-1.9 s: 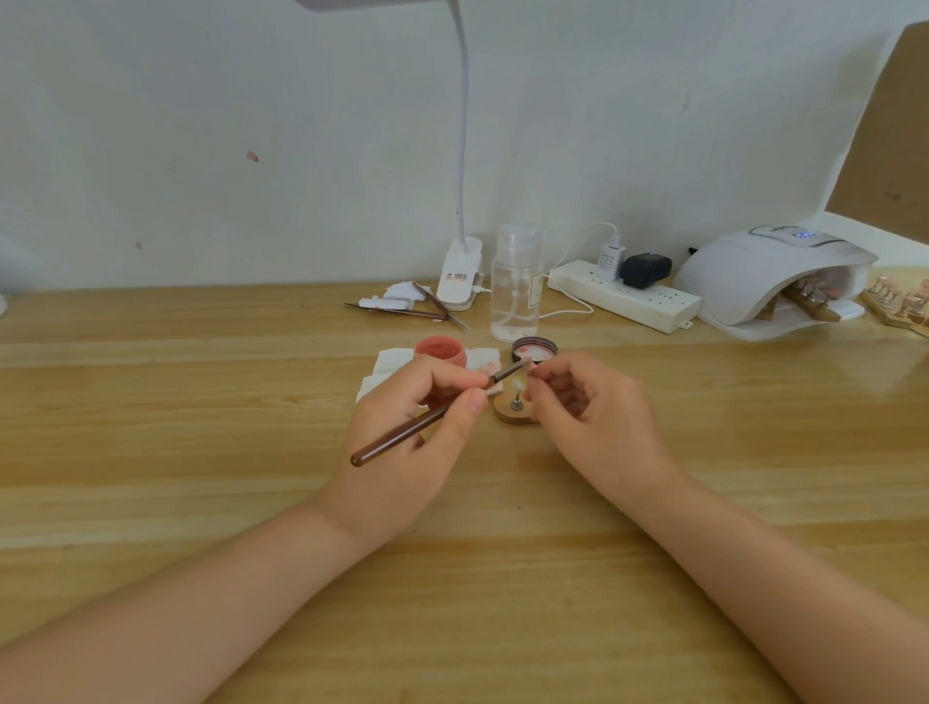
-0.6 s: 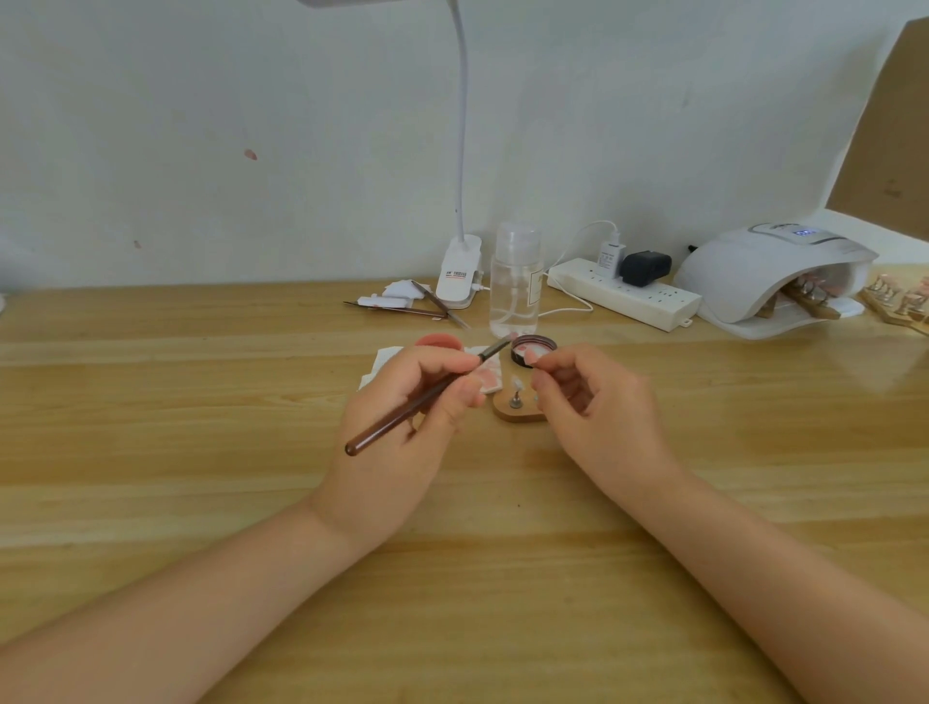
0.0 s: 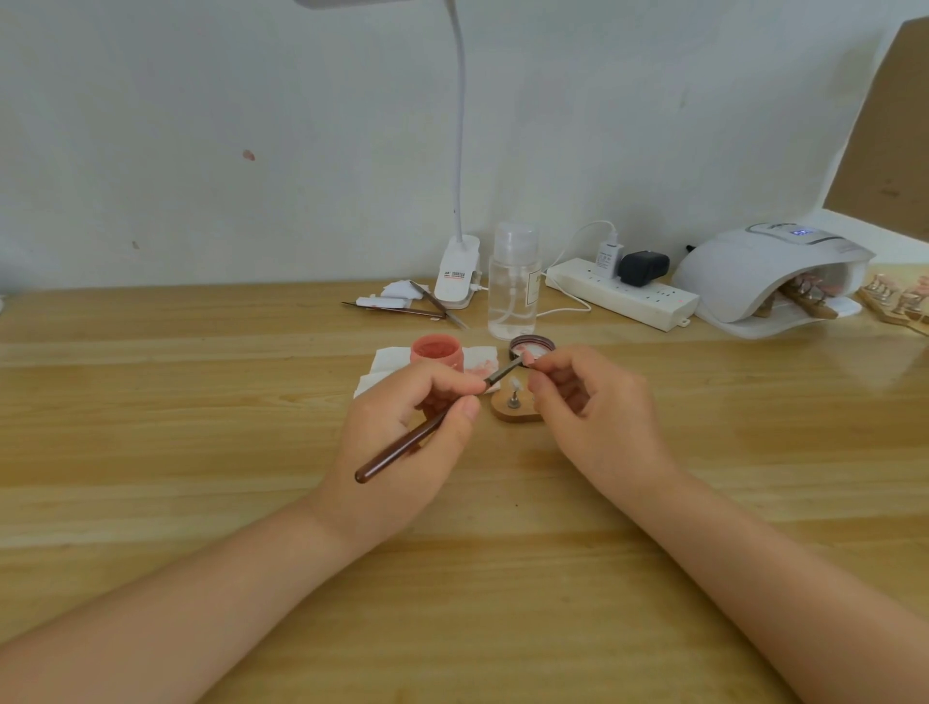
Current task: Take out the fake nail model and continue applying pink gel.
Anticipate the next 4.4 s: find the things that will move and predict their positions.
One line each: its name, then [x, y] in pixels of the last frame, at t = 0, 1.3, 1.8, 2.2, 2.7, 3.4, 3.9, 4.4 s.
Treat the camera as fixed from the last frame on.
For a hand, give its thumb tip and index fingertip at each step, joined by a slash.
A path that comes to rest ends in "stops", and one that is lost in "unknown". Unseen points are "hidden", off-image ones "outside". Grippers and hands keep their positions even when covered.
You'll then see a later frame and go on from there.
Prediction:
brown nail brush: [441, 418] [422, 428] [361, 285] [413, 291] [376, 275] [341, 291] [327, 306] [345, 328]
left hand: [473, 402]/[490, 388] [467, 405]/[473, 412] [386, 283]/[391, 299] [427, 306]/[424, 329] [394, 282]/[396, 293] [356, 288]/[359, 297] [345, 304]/[349, 312] [355, 323]/[357, 333]

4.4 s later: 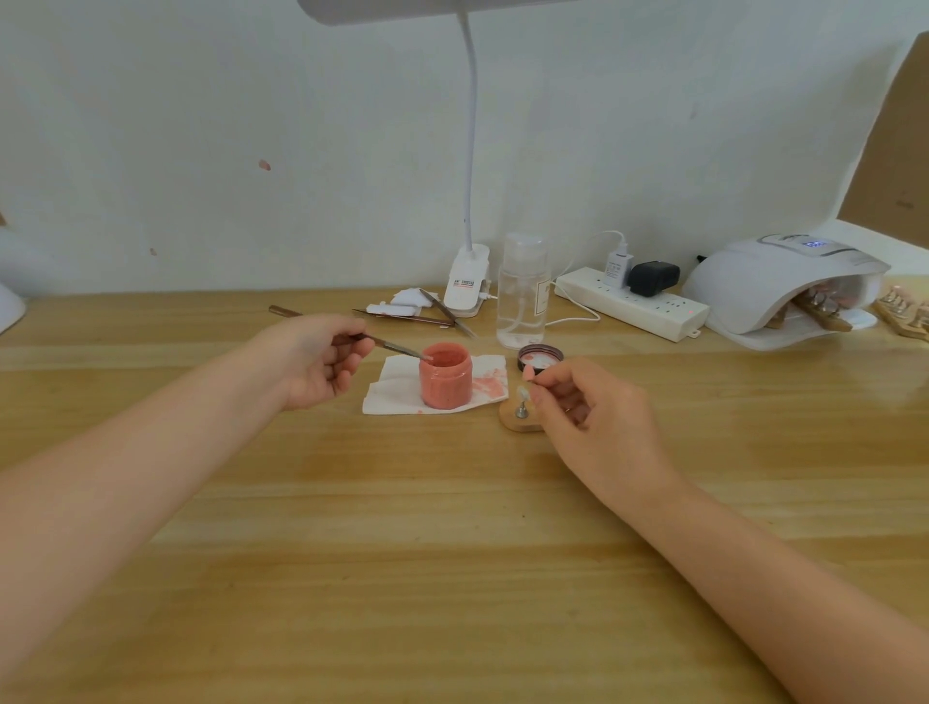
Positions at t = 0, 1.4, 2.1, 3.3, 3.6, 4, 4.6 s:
brown nail brush: [356, 335] [449, 415] [449, 436] [440, 439] [452, 424] [442, 438] [433, 423]
left hand: [365, 331]/[368, 341] [492, 388]/[502, 381] [486, 410]/[489, 407] [487, 413]/[489, 415] [493, 406]/[499, 391] [486, 411]/[495, 404] [478, 396]/[485, 395]

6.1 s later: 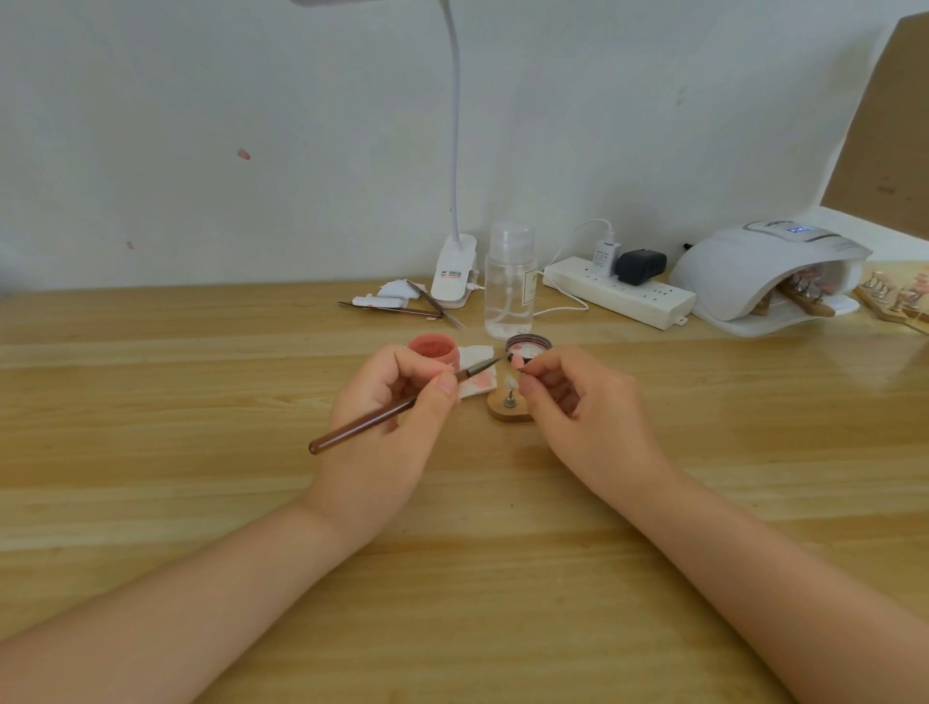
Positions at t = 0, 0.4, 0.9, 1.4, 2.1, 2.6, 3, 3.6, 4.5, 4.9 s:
brown nail brush: [406, 404] [407, 412] [404, 413] [397, 407] [385, 396] [387, 396] [389, 397] [388, 397] [401, 401] [434, 418]
fake nail tip on metal peg: [518, 366] [519, 367] [520, 368] [533, 353] [533, 354] [531, 375] [533, 387] hidden hidden hidden
left hand: [453, 382]/[457, 388] [451, 389]/[453, 398] [451, 390]/[447, 398] [449, 380]/[441, 396] [421, 369]/[426, 377] [425, 366]/[428, 379] [425, 367]/[431, 379] [418, 368]/[427, 379] [442, 369]/[443, 382] [471, 395]/[481, 382]
right hand: [518, 379]/[513, 375] [516, 381]/[513, 375] [518, 380]/[513, 374] [529, 364]/[529, 355] [533, 362]/[528, 356] [531, 380]/[528, 389] [533, 380]/[527, 398] [505, 391]/[513, 398] [503, 382]/[511, 398] [503, 389]/[499, 383]

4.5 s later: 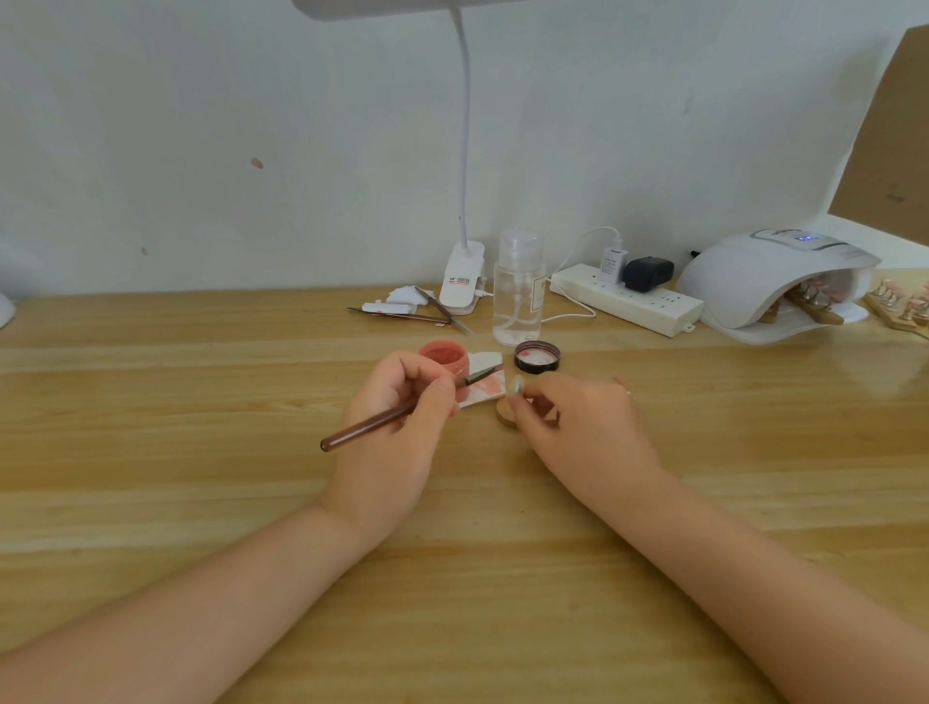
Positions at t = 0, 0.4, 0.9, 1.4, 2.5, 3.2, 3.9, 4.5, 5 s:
brown nail brush: [414, 406] [446, 424] [447, 431] [442, 426] [416, 421] [429, 429] [441, 423] stops
left hand: [454, 375]/[455, 388] [483, 401]/[494, 389] [481, 410]/[491, 398] [484, 400]/[487, 396] [460, 393]/[464, 405] [474, 401]/[477, 404] [479, 400]/[485, 400] [481, 401]/[491, 397] [479, 390]/[484, 387]
right hand: [513, 389]/[520, 404] [513, 395]/[509, 389] [517, 388]/[512, 386] stops

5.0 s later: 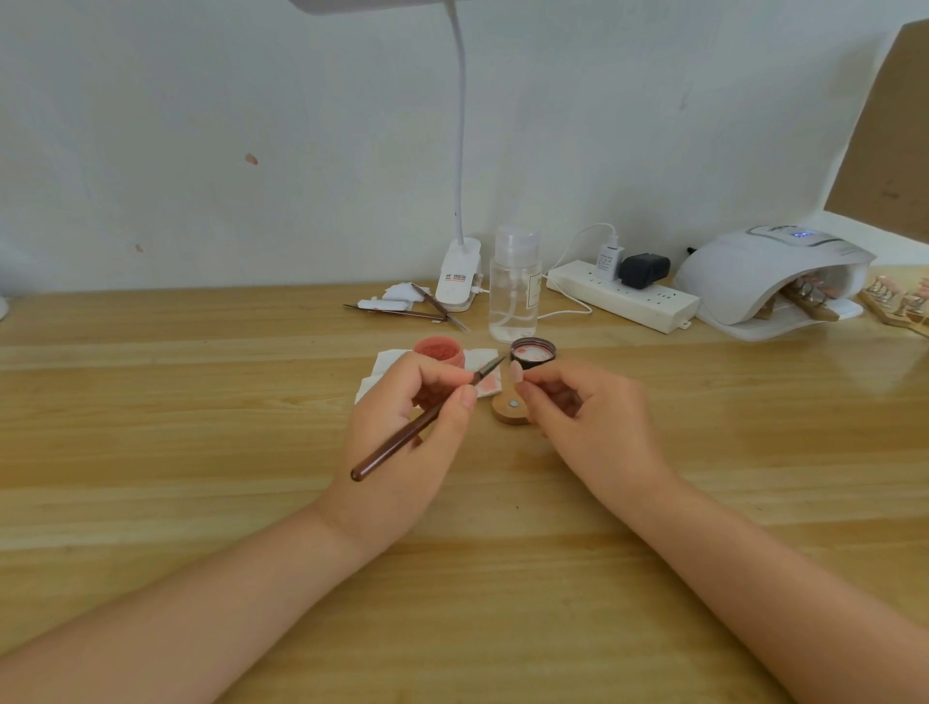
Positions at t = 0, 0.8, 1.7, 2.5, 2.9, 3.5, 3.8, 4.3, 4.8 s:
brown nail brush: [431, 415] [388, 293] [353, 293] [340, 316] [323, 318] [323, 322] [328, 338] [382, 335] [448, 425]
left hand: [473, 387]/[478, 383] [409, 299]/[409, 311] [374, 305]/[376, 308] [363, 324]/[362, 327] [349, 325]/[347, 326] [347, 326]/[345, 329] [347, 340]/[346, 343] [421, 308]/[426, 320] [479, 403]/[480, 389]

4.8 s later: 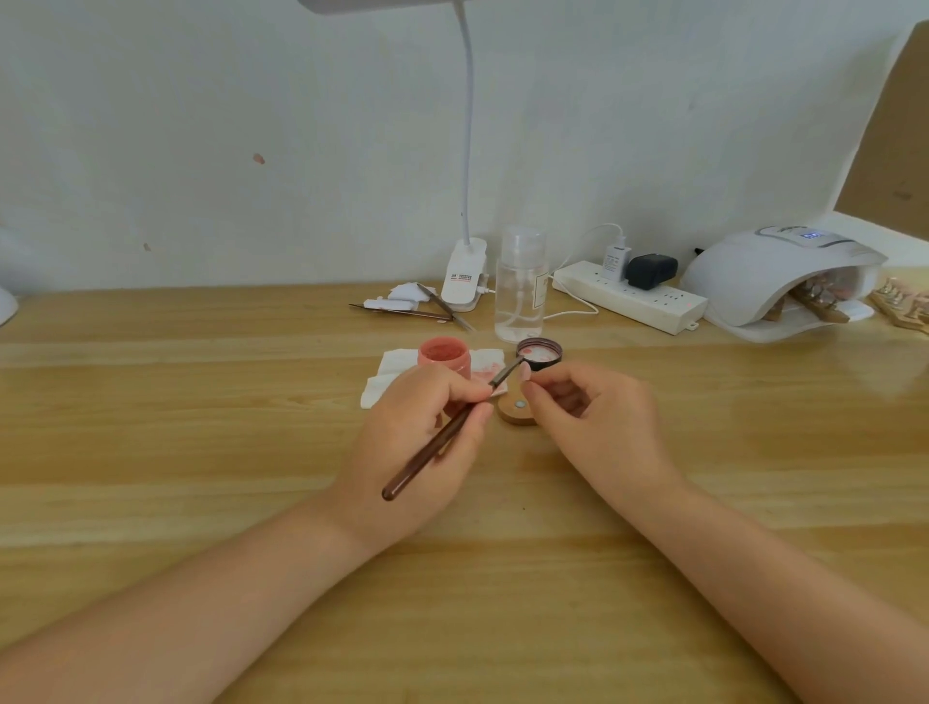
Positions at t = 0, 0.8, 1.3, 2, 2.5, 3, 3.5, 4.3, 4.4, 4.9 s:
brown nail brush: [454, 425] [452, 428] [448, 436] [439, 414] [440, 419] [434, 424] [435, 442] [442, 424] [443, 427] [450, 422]
right hand: [524, 385]/[522, 386] [523, 386]/[521, 386] [525, 390]/[523, 388] [520, 382]/[518, 385] [518, 385]/[517, 384] [531, 370]/[527, 367] [532, 366]/[527, 367] [522, 373]/[523, 372] [523, 376]/[523, 371] [528, 382]/[524, 376]

